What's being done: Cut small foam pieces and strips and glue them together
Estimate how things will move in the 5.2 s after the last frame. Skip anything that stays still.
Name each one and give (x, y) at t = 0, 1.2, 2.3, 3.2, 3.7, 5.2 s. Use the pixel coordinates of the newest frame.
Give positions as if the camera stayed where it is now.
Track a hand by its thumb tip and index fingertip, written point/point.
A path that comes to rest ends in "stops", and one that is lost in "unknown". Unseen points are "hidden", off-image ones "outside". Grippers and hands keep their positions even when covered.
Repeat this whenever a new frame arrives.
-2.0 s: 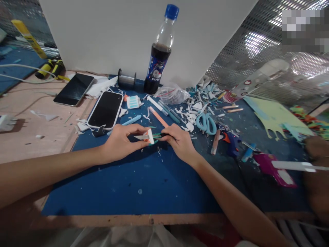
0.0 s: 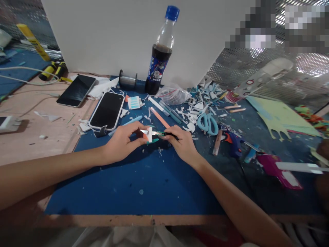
white and orange foam piece: (149, 135) (151, 142) (149, 133) (150, 137) (151, 139) (151, 145)
green craft knife: (159, 134) (161, 129) (168, 130) (173, 133) (174, 133) (163, 140)
left hand: (147, 137)/(150, 131) (150, 143)/(149, 139) (148, 139)/(151, 126) (149, 140)/(155, 130) (150, 141)/(155, 132) (150, 149)/(157, 139)
right hand: (164, 133)/(163, 137) (164, 131)/(162, 136) (170, 132)/(167, 141) (155, 139)/(153, 139) (154, 138)/(154, 143) (166, 140)/(173, 148)

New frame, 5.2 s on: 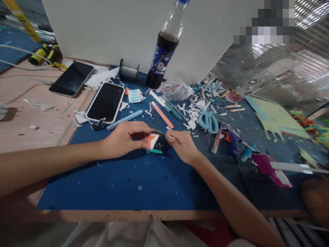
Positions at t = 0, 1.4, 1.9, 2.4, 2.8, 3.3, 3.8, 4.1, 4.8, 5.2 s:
white and orange foam piece: (152, 141) (152, 143) (150, 140) (151, 142) (152, 143) (151, 144) (151, 145) stops
green craft knife: (164, 136) (164, 137) (166, 135) (163, 137) (161, 139) (163, 138) (163, 140) (162, 141) stops
left hand: (151, 144)/(159, 134) (154, 146)/(158, 138) (152, 145)/(153, 137) (152, 145)/(153, 142) (153, 147)/(157, 140) (152, 148)/(158, 139) (153, 150)/(158, 141) (152, 151)/(157, 143) (151, 153)/(159, 142) (151, 153)/(159, 144)
right hand: (169, 136)/(175, 145) (165, 139)/(169, 148) (169, 135)/(175, 146) (164, 140)/(169, 147) (163, 143)/(160, 147) (169, 142)/(174, 149) (168, 144)/(170, 149) (166, 146)/(167, 150) (165, 150)/(164, 152) (166, 151)/(168, 153)

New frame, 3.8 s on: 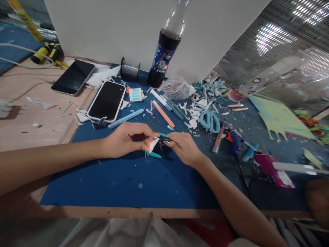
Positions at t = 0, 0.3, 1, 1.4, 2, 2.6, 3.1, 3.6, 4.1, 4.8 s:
green craft knife: (164, 139) (163, 140) (164, 141) (164, 142) (164, 145) (164, 146) (164, 146) (163, 146) (162, 146) (162, 140)
left hand: (153, 149)/(159, 140) (153, 149)/(158, 142) (152, 152)/(160, 141) (152, 152)/(159, 143) (153, 155)/(159, 146) (153, 156)/(159, 146) (153, 157)/(157, 148) (153, 156)/(157, 149) (153, 155)/(158, 147) (152, 146)/(159, 136)
right hand: (169, 143)/(171, 148) (166, 145)/(168, 149) (166, 149)/(165, 151) (167, 149)/(169, 152) (164, 153)/(159, 152) (161, 153)/(160, 154) (161, 154)/(156, 152) (160, 154)/(155, 152) (159, 153)/(153, 152) (170, 141)/(170, 148)

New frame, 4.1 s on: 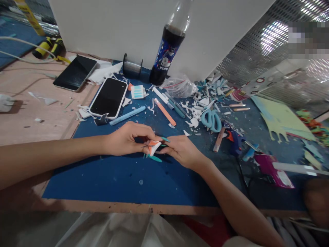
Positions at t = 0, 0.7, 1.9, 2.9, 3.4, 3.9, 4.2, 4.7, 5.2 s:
white and orange foam piece: (154, 147) (154, 138) (152, 131) (151, 133) (151, 133) (152, 134) (152, 135) (152, 137) (152, 138)
left hand: (154, 152)/(159, 145) (153, 143)/(161, 133) (155, 138)/(154, 128) (154, 140)/(154, 130) (153, 139)/(155, 130) (154, 140)/(156, 132) (154, 139)/(155, 132) (154, 139)/(155, 135) (153, 140)/(156, 135)
right hand: (160, 151)/(154, 150) (172, 139)/(172, 146) (167, 141)/(165, 142) (167, 142)/(166, 143) (165, 142)/(164, 142) (165, 143)/(164, 143) (165, 142)/(163, 143) (163, 144)/(161, 143) (162, 144)/(161, 144)

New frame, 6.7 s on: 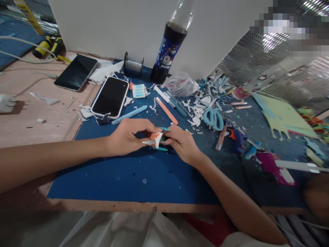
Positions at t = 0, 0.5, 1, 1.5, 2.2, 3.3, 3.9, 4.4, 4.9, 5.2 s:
white and orange foam piece: (157, 139) (156, 133) (156, 131) (156, 129) (153, 126) stops
green craft knife: (162, 141) (167, 141) (180, 123) (176, 128) (166, 135) (168, 132) (166, 134) stops
left hand: (158, 140)/(160, 136) (156, 139)/(160, 129) (160, 139)/(158, 128) (158, 134)/(157, 123) (156, 133)/(156, 120) (156, 132)/(159, 120) (157, 133)/(160, 119) (156, 134)/(160, 120) stops
right hand: (167, 139)/(163, 142) (170, 142)/(167, 140) (170, 129)/(165, 130) (174, 132)/(162, 134) (174, 136)/(169, 138) (178, 138)/(159, 130) (172, 132)/(169, 136) (173, 133)/(170, 136) (174, 133)/(173, 140) (174, 132)/(174, 140)

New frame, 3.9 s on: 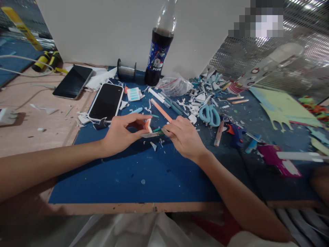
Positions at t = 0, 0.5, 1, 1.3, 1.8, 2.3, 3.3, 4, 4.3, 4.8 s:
left hand: (151, 132)/(153, 119) (150, 133)/(153, 119) (151, 134)/(154, 122) (150, 133)/(153, 121) (151, 133)/(153, 122) (151, 135)/(154, 123) (152, 135)/(153, 123) (152, 135)/(155, 125) (153, 136)/(156, 126) (153, 138)/(156, 128)

